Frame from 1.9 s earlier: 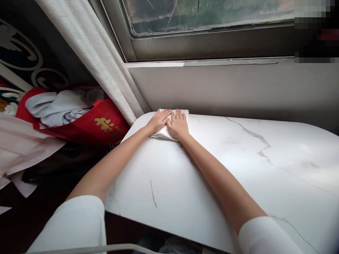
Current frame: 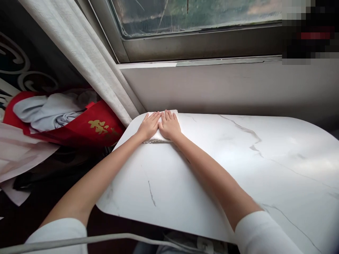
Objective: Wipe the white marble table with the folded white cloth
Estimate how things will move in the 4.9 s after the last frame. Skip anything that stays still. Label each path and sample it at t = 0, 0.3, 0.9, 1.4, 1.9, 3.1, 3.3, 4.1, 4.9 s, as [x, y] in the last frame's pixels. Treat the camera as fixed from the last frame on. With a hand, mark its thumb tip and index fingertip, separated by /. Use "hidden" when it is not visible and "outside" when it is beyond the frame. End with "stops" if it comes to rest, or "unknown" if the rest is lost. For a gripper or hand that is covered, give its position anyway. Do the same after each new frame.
folded white cloth: [160, 127] [167, 171] [186, 141] [201, 136] [230, 218] [272, 201] [296, 223] [277, 138] outside
left hand: [157, 123]/[161, 115] [164, 163]/[167, 146] [185, 134]/[185, 125] [199, 129]/[199, 120] [227, 214]/[233, 186] [275, 195]/[269, 168] [302, 223]/[293, 188] [280, 132]/[272, 121] outside
right hand: [160, 122]/[163, 113] [165, 164]/[164, 145] [187, 135]/[186, 123] [202, 131]/[201, 120] [232, 214]/[228, 184] [274, 190]/[269, 164] [293, 215]/[299, 189] [279, 129]/[270, 121] outside

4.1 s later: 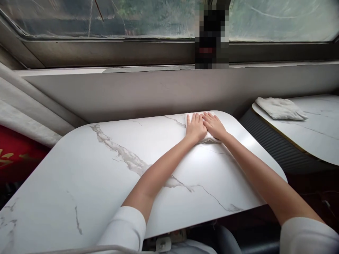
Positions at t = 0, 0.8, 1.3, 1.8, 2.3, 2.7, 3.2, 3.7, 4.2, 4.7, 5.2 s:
folded white cloth: [205, 128] [245, 159] [219, 121] [245, 157] [231, 163] [199, 120] [203, 134] [209, 203] [182, 149] [172, 121] [171, 145]
left hand: [204, 123]/[200, 115] [248, 155]/[243, 140] [221, 116]/[217, 109] [248, 154]/[242, 139] [233, 160]/[229, 144] [199, 116]/[197, 109] [204, 130]/[200, 120] [214, 204]/[211, 176] [181, 145]/[178, 132] [170, 117]/[169, 110] [169, 142]/[168, 130]
right hand: [204, 121]/[200, 116] [247, 151]/[240, 138] [220, 114]/[217, 109] [247, 150]/[241, 138] [232, 154]/[227, 142] [199, 113]/[197, 108] [203, 127]/[200, 120] [211, 197]/[211, 174] [181, 141]/[179, 132] [172, 115]/[170, 110] [169, 138]/[168, 128]

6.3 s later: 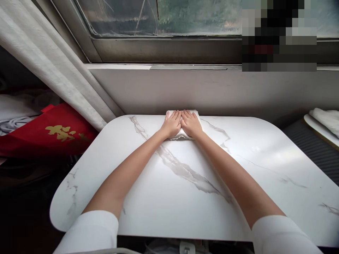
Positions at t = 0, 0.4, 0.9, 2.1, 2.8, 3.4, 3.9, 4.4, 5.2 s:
folded white cloth: [182, 126] [180, 131] [166, 218] [145, 145] [89, 199] [126, 127] [118, 146] [112, 196] [157, 126]
left hand: [180, 122]/[180, 113] [178, 128]/[179, 118] [162, 213]/[168, 185] [141, 143]/[145, 130] [84, 193]/[90, 171] [122, 123]/[125, 115] [113, 143]/[118, 131] [110, 197]/[112, 173] [156, 123]/[157, 115]
right hand: [182, 120]/[181, 112] [180, 125]/[180, 117] [161, 218]/[164, 181] [143, 141]/[147, 128] [75, 200]/[88, 171] [123, 123]/[127, 114] [113, 143]/[118, 130] [109, 197]/[111, 170] [158, 120]/[159, 112]

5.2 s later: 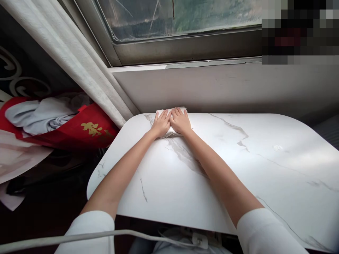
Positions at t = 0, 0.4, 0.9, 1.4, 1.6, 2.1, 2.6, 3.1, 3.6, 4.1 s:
folded white cloth: [171, 123] [175, 165] [187, 175] [197, 121] [197, 122] [213, 177] [221, 179] [219, 122] [230, 136] [277, 206]
left hand: [170, 121]/[171, 112] [175, 164]/[178, 145] [187, 171]/[188, 151] [197, 117]/[195, 109] [197, 119]/[196, 111] [216, 176]/[214, 156] [219, 171]/[219, 153] [219, 116]/[217, 110] [232, 130]/[228, 120] [283, 205]/[275, 175]
right hand: [172, 117]/[173, 110] [174, 156]/[174, 143] [186, 164]/[184, 148] [199, 113]/[197, 108] [200, 116]/[198, 110] [215, 172]/[211, 153] [221, 169]/[218, 151] [224, 115]/[219, 110] [235, 130]/[230, 121] [280, 200]/[276, 174]

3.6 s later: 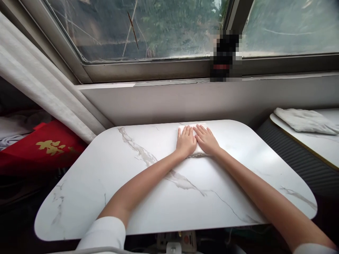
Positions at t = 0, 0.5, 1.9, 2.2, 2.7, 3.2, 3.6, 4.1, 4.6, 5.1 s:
folded white cloth: [194, 141] [222, 196] [270, 199] [265, 176] [239, 132] [259, 153] [281, 191] [235, 145] [220, 131] [222, 174]
left hand: [194, 136]/[192, 128] [226, 194]/[222, 170] [276, 198]/[262, 173] [271, 172]/[260, 155] [240, 127]/[235, 120] [262, 149]/[254, 138] [288, 191]/[276, 169] [235, 141]/[232, 132] [220, 127]/[217, 120] [226, 173]/[220, 155]
right hand: [197, 135]/[194, 128] [226, 190]/[220, 168] [273, 194]/[262, 172] [271, 168]/[258, 154] [241, 125]/[234, 121] [262, 147]/[254, 138] [285, 187]/[275, 166] [237, 139]/[232, 131] [222, 126]/[219, 120] [224, 168]/[219, 151]

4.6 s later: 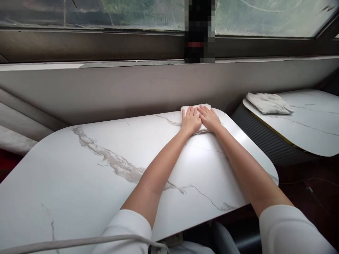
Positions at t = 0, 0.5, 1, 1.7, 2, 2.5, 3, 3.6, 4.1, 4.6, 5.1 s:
folded white cloth: [199, 120] [201, 166] [188, 164] [172, 125] [169, 161] [137, 175] [127, 130] [93, 215] [87, 167] [91, 135] [52, 195]
left hand: [198, 116]/[195, 108] [204, 165]/[198, 146] [185, 156]/[186, 143] unknown
right hand: [200, 114]/[197, 108] [203, 159]/[197, 142] [188, 157]/[185, 142] [172, 120]/[171, 112] [169, 159]/[164, 140] [134, 172]/[132, 154] [124, 124]/[124, 115] [90, 210]/[87, 182] [76, 163]/[80, 146] [82, 131]/[88, 120] [32, 199]/[47, 169]

